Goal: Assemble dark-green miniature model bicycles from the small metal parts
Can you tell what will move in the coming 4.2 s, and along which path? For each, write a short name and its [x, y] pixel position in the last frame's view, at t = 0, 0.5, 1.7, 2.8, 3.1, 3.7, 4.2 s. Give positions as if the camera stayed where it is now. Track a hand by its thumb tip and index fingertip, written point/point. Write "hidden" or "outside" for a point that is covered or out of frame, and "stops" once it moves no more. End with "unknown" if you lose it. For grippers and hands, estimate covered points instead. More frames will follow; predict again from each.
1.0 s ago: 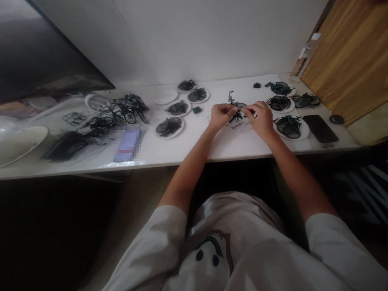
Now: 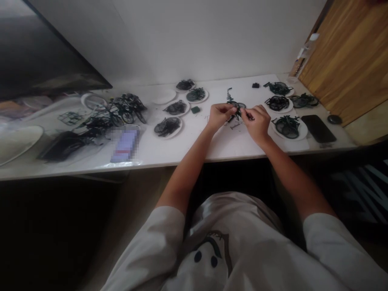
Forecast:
dark-green miniature bicycle frame: [235, 108] [235, 108] [234, 105] [236, 101] [238, 100] stops
left hand: [239, 108]/[233, 111] [239, 109]/[233, 111] [237, 109]/[236, 109] [238, 109]/[236, 106] stops
right hand: [242, 109]/[241, 116] [241, 109]/[241, 118] [236, 114]/[236, 107] [234, 119]/[233, 107] [234, 118]/[233, 109] [245, 107]/[250, 99] [246, 107]/[250, 102]

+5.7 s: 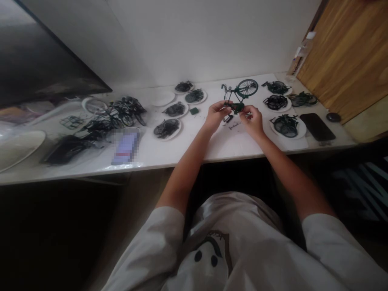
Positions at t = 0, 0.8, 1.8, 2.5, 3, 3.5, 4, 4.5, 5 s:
right hand: [240, 112]/[241, 111] [250, 104]/[245, 107] [251, 116]/[253, 117] [255, 103]/[250, 105] [239, 106]/[235, 105] [237, 109]/[234, 106] stops

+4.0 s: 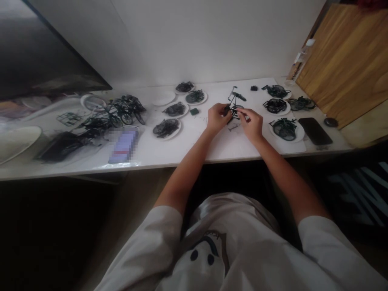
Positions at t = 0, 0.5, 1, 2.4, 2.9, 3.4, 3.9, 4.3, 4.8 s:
right hand: [238, 111]/[235, 110] [238, 112]/[235, 110] [239, 112]/[235, 110] [236, 113]/[234, 110] [236, 112]/[235, 113] [239, 111]/[239, 119] [236, 113]/[238, 116] [237, 113]/[238, 115] [237, 113]/[239, 118]

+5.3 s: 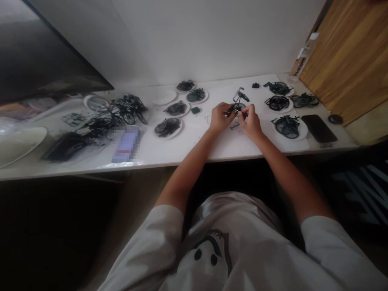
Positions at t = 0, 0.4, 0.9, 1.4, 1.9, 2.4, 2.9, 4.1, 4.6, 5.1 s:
dark-green miniature bicycle frame: [237, 103] [237, 104] [237, 102] [237, 104] [237, 103] [235, 103] [230, 98] [236, 102] [234, 100] [233, 100]
left hand: [233, 111]/[236, 105] [233, 112]/[237, 107] [234, 111]/[236, 105] [234, 111]/[236, 107] [235, 108]/[236, 106] [231, 101]/[230, 102] [227, 97]/[224, 100] [231, 103]/[229, 103] stops
right hand: [237, 112]/[240, 112] [238, 110]/[240, 115] [238, 111]/[242, 112] [239, 110]/[240, 117] [243, 108]/[243, 117] [243, 107]/[245, 116] [241, 108]/[245, 117] [245, 106]/[245, 108] [241, 108]/[241, 111] [237, 111]/[239, 114]

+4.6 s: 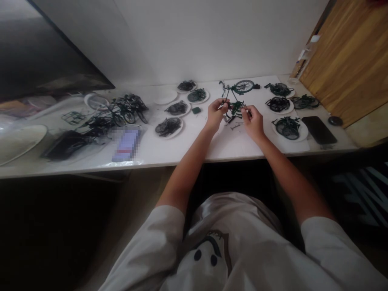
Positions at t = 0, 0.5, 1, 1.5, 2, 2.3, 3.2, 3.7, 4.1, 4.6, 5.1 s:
right hand: [242, 109]/[242, 112] [238, 112]/[239, 115] [236, 113]/[239, 115] [242, 109]/[244, 112] [241, 109]/[243, 112] [241, 109]/[244, 112] [255, 109]/[253, 113] [256, 113]/[254, 113] [251, 114]/[248, 114] [251, 116]/[249, 115] [248, 120]/[247, 118]

